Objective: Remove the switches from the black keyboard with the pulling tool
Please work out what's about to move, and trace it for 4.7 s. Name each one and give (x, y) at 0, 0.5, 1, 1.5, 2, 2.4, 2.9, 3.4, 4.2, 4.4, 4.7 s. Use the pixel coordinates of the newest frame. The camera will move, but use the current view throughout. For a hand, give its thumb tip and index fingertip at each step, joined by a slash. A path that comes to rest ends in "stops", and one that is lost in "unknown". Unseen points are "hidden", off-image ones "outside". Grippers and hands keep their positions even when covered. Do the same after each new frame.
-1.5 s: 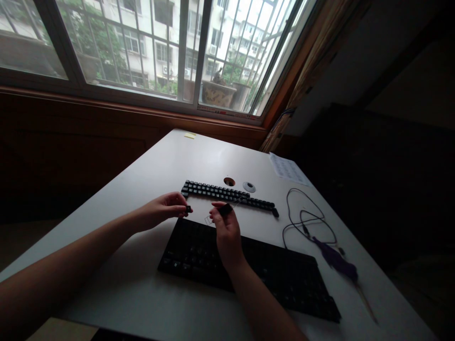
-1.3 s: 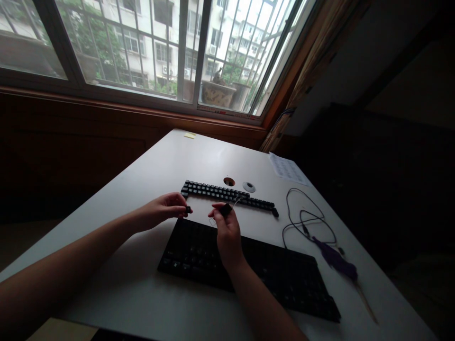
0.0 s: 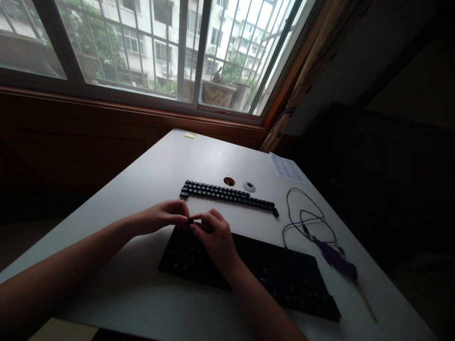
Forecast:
black-handled wire keycap puller: (206, 225) (218, 207) (200, 198) (201, 204) (199, 208) stops
black keycap: (191, 221) (202, 206) (193, 202) (190, 201) (190, 198) stops
left hand: (187, 220)/(188, 219) (174, 189)/(174, 195) (171, 196)/(174, 193) (171, 198)/(174, 195) (171, 198)/(174, 195) (172, 199)/(175, 195) (173, 199)/(177, 196) (174, 202)/(179, 197) stops
right hand: (193, 227)/(192, 219) (205, 210)/(204, 206) (196, 203)/(194, 200) (200, 208)/(193, 199) (199, 210)/(191, 198) stops

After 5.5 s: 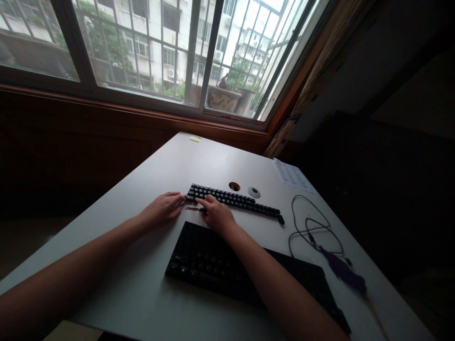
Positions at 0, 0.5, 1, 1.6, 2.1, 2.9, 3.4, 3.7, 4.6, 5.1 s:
black-handled wire keycap puller: (202, 210) (203, 210) (217, 203) (211, 229) (199, 244) (207, 241) (215, 237) (224, 230) (227, 233) (228, 235)
left hand: (181, 207)/(187, 202) (181, 207)/(187, 203) (180, 206)/(184, 204) (185, 208)/(186, 210) (190, 223)/(193, 225) (191, 227)/(190, 230) (192, 227)/(190, 230) (198, 226)/(200, 227) (202, 242)/(209, 230) (201, 244)/(204, 231)
right hand: (203, 213)/(197, 199) (204, 213)/(197, 199) (210, 204)/(206, 206) (205, 231)/(201, 237) (194, 249)/(198, 255) (200, 246)/(201, 252) (207, 239)/(207, 245) (212, 233)/(214, 239) (214, 237)/(213, 239) (214, 238)/(213, 241)

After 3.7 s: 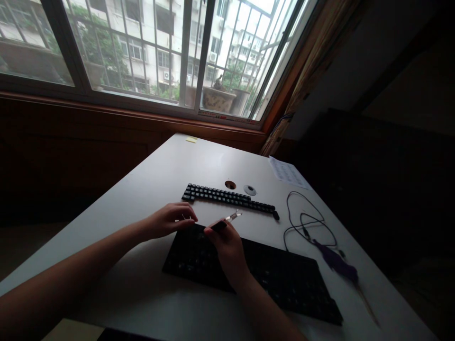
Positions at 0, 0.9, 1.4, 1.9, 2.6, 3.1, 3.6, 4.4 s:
black-handled wire keycap puller: (219, 226) (222, 228) (222, 230) (231, 223) (231, 227) (234, 234) (220, 228) (209, 213)
black keycap: (201, 237) (201, 237) (200, 239) (197, 225) (196, 213) (196, 214) (196, 219) (195, 210)
left hand: (194, 223)/(196, 224) (198, 238)/(204, 227) (196, 240)/(200, 228) (194, 227)/(195, 218) (193, 214)/(193, 211) (192, 215)/(191, 214) (192, 219)/(191, 219) (190, 209)/(190, 212)
right hand: (207, 229)/(209, 235) (209, 233)/(208, 235) (209, 234)/(208, 236) (219, 225)/(219, 229) (220, 225)/(219, 225) (230, 223)/(220, 235) (208, 224)/(204, 221) (200, 214)/(196, 211)

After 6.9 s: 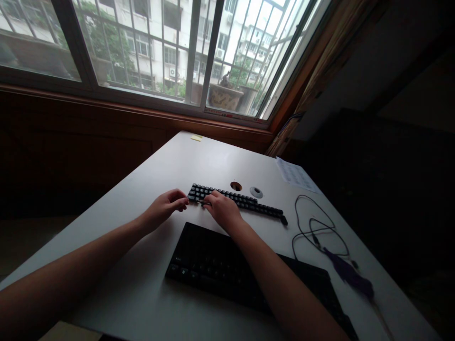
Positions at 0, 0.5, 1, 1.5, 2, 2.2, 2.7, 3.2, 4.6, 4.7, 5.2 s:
black-handled wire keycap puller: (212, 207) (212, 212) (209, 211) (208, 211) (208, 211) (208, 211) (208, 211) (208, 211) (229, 228) (225, 234) (208, 246)
left hand: (189, 201)/(188, 203) (185, 197)/(184, 199) (184, 205)/(186, 200) (184, 206)/(187, 200) (183, 207)/(189, 201) (183, 206)/(189, 201) (183, 208)/(190, 201) (183, 209)/(190, 203) (184, 206)/(183, 208) (186, 208)/(185, 211) (194, 226)/(194, 230)
right hand: (206, 206)/(206, 202) (210, 213)/(204, 203) (209, 213)/(201, 201) (207, 212)/(201, 200) (208, 212)/(201, 200) (207, 212)/(201, 200) (208, 212)/(201, 200) (208, 212)/(202, 200) (231, 217)/(221, 226) (227, 222)/(217, 231) (201, 251)/(206, 255)

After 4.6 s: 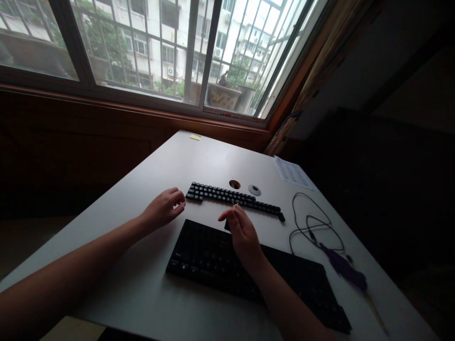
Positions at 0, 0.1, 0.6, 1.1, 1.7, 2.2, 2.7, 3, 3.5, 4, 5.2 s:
black-handled wire keycap puller: (228, 224) (224, 230) (207, 241) (214, 238) (213, 240) (214, 243) (215, 245) (212, 251) (215, 245) (234, 230) (231, 233)
left hand: (184, 204)/(183, 206) (186, 205)/(184, 208) (193, 223)/(194, 226) (193, 224)/(193, 227) (194, 223)/(194, 226) (194, 223)/(194, 226) (194, 223)/(194, 226) (194, 223)/(195, 226) (194, 223)/(195, 226) (199, 227)/(202, 227) (208, 245)/(207, 233)
right hand: (230, 213)/(220, 222) (226, 218)/(217, 227) (201, 246)/(205, 250) (207, 243)/(211, 251) (207, 243)/(210, 250) (205, 247)/(208, 254) (206, 248)/(208, 255) (204, 251)/(204, 256) (206, 248)/(207, 254) (219, 233)/(219, 238) (217, 239)/(214, 240)

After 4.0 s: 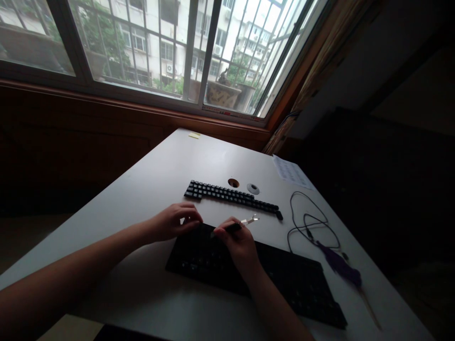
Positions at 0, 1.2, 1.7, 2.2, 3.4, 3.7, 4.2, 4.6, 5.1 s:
black keycap: (212, 236) (210, 239) (206, 229) (203, 218) (200, 213) (200, 214) (199, 211) stops
left hand: (198, 224)/(202, 225) (208, 242)/(206, 231) (204, 231)/(199, 223) (201, 218)/(196, 214) (200, 215)/(193, 209) (200, 215)/(192, 210) (199, 213)/(191, 210) stops
right hand: (219, 231)/(218, 236) (216, 237)/(213, 238) (226, 226)/(224, 231) (224, 225)/(222, 223) (221, 229)/(215, 227) stops

